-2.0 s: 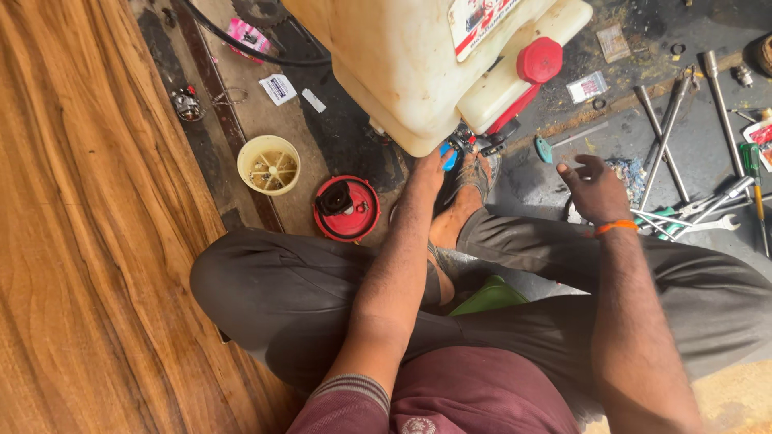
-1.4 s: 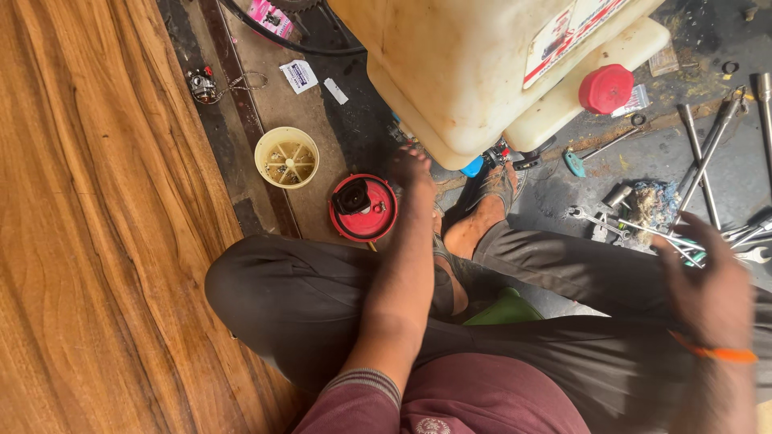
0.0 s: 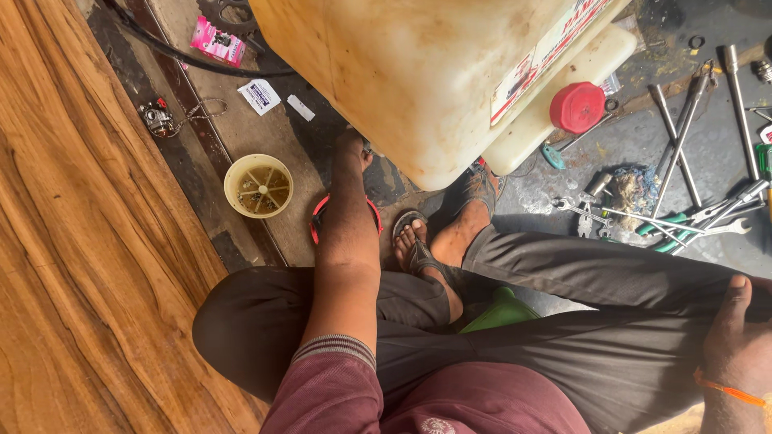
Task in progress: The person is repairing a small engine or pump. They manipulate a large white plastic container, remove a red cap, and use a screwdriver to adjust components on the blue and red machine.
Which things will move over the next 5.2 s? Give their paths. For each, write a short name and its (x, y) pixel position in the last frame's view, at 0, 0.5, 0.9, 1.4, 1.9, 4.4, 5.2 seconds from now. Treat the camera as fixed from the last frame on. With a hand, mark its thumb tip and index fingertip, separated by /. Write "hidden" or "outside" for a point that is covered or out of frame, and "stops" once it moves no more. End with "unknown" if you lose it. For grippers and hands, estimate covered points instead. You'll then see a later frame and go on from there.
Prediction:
white plastic sprayer tank with blue and red engine base: (440, 75) (440, 75) (440, 75) (440, 75) (440, 75) (486, 44) (471, 48)
left hand: (363, 115)/(367, 119) (358, 118)/(366, 120) (368, 113)/(370, 122) (340, 117)/(346, 123) (366, 120)/(371, 123) unknown
right hand: (739, 294)/(752, 304) (738, 277)/(758, 289) (732, 283)/(750, 287) (739, 284)/(756, 289) (734, 295)/(749, 297) outside/(661, 1) (527, 133)/(520, 109)

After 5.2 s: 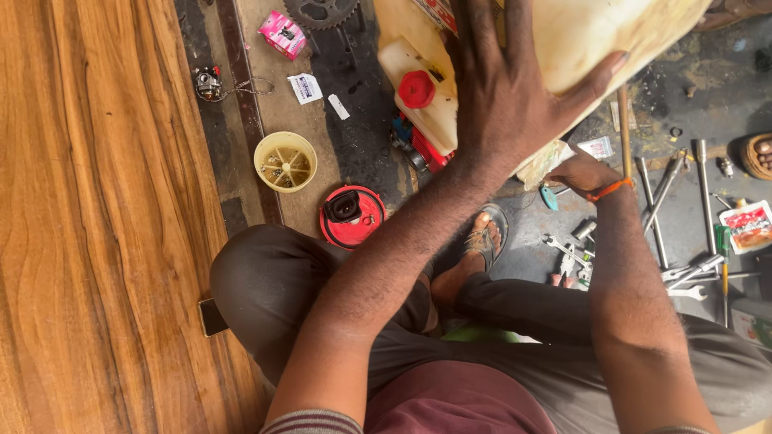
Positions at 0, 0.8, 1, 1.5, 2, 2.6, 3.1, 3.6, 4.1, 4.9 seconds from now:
white plastic sprayer tank with blue and red engine base: (531, 60) (517, 30) (522, 18) outside (527, 35) (521, 53) (540, 32) (546, 39) (539, 41) (550, 33)
small orange-red screw cap: hidden hidden hidden hidden (549, 163) (542, 159) (539, 159) (539, 160) (546, 161) (649, 166)
left hand: (611, 69)/outside (600, 66)/outside (607, 70)/outside (630, 13)/outside (618, 21)/outside (576, 7)/outside (584, 5)/outside (583, 1)/outside outside outside
right hand: (537, 171)/(533, 152) (539, 158)/(545, 157) (543, 161)/(542, 154) (531, 164)/(524, 154) (558, 168)/(550, 164) (534, 166)/(546, 159) (545, 154)/(536, 163) (540, 158)/(534, 160) (532, 171)/(550, 155) (676, 183)/(644, 135)

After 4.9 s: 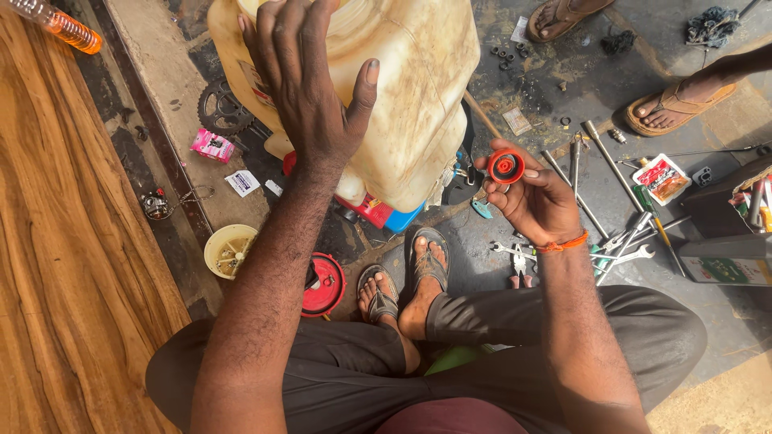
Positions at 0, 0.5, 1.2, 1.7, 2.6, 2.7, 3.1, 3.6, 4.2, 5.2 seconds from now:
white plastic sprayer tank with blue and red engine base: (374, 96) (370, 97) (352, 99) stops
small orange-red screw cap: (505, 166) (498, 176) (515, 177) (585, 173) (463, 268) (462, 266) (476, 252) (466, 220) (417, 149) (272, 221)
left hand: (377, 62)/outside (387, 84)/(322, 15) (313, 290)/(336, 280) (319, 327)/(345, 317) (307, 242)/(342, 239) (292, 238)/(329, 233) (411, 171)/(404, 135) (467, 245)/(459, 189) (395, 159)/(424, 138) (254, 213)/(267, 209)
right hand: (529, 174)/(495, 144) (521, 185)/(492, 153) (499, 204)/(515, 156) (618, 184)/(580, 174) (465, 256)/(452, 254) (461, 257)/(451, 253) (474, 249)/(467, 240) (502, 217)/(461, 194) (497, 215)/(478, 198) (466, 260)/(475, 244)

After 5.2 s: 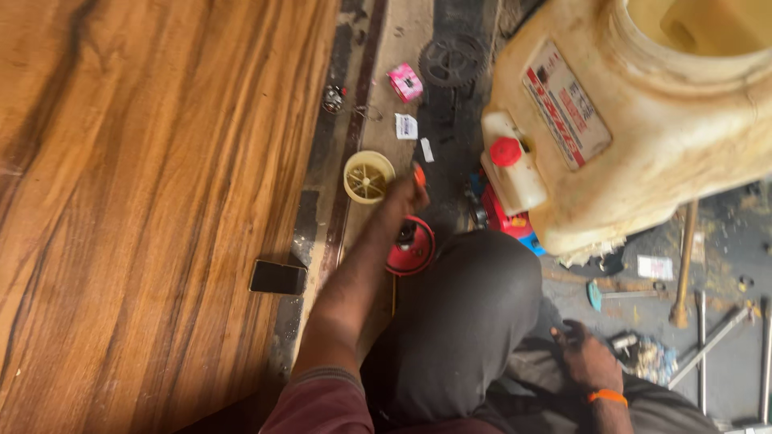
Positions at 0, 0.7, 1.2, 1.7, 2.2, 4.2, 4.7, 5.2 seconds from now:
white plastic sprayer tank with blue and red engine base: (621, 121) (621, 121) (621, 121) (621, 121) (636, 154) hidden (563, 188) (563, 188)
small orange-red screw cap: (419, 177) (444, 102) stops
crumpled whitish plastic scrap: (591, 253) (583, 259) (611, 308) (664, 361) (664, 361) hidden hidden hidden
left hand: (414, 162)/(423, 166) (516, 172)/(512, 158) (506, 174)/(504, 164) (504, 177)/(498, 165) (686, 177)/(601, 54) unknown
right hand: (552, 331)/(569, 323) (575, 263)/(573, 269) (633, 322)/(619, 321) (715, 322)/(692, 309) (639, 237)/(602, 237) (611, 258)/(634, 258) (568, 341)/(568, 312) (580, 356)/(594, 326)

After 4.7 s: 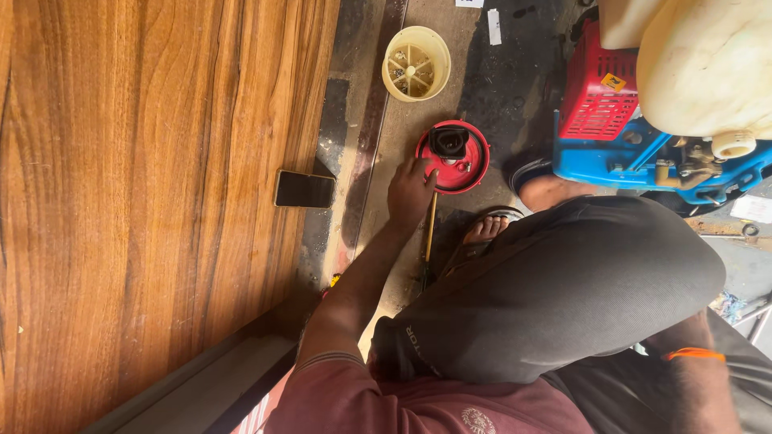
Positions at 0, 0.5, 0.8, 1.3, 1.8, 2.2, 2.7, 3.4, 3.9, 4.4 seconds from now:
white plastic sprayer tank with blue and red engine base: (688, 90) (688, 90) (688, 90) (688, 90) (688, 90) (665, 105) (661, 105) (671, 109) (684, 110) (682, 114)
black plastic engine part: (449, 142) (446, 146) (436, 156) (443, 161) stops
small metal fitting: (463, 166) (463, 166) (463, 166) (532, 176) (664, 193) (662, 269) (645, 258) (697, 199) (689, 166) (680, 158)
left hand: (441, 168)/(433, 158) (444, 164)/(438, 155) (447, 179)/(440, 164) (479, 159)/(475, 150) (646, 195)/(644, 194) (691, 149)/(659, 109) (690, 122)/(665, 102) (675, 146)/(688, 134) (670, 150)/(683, 137) (669, 148)/(669, 131)
right hand: (633, 286)/(641, 255) (630, 294)/(657, 266) (631, 292)/(653, 268) (619, 294)/(651, 269) (695, 251)/(655, 225) (692, 262)/(668, 245) (654, 268)/(644, 246) (687, 204)/(706, 193) (706, 164)/(721, 161) (666, 163)/(695, 165)

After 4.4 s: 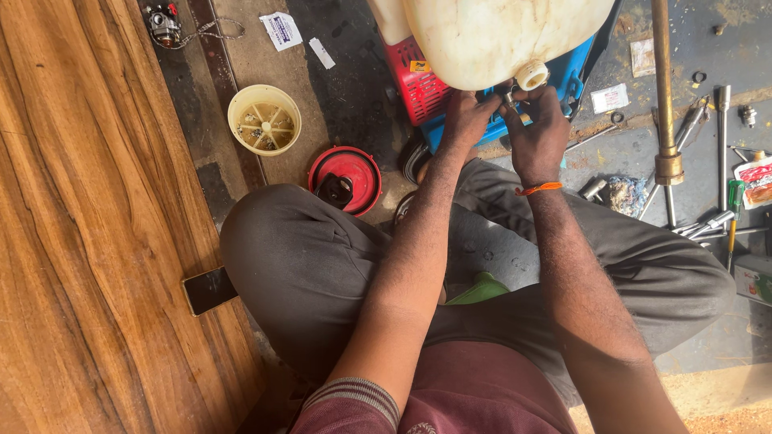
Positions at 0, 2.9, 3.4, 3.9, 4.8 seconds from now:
white plastic sprayer tank with blue and red engine base: (501, 58) (482, 71) (480, 63) outside outside
left hand: (504, 92)/(497, 77) (477, 30)/(473, 42) (480, 18)/(469, 46) (486, 46)/(462, 41) (497, 86)/(483, 75)

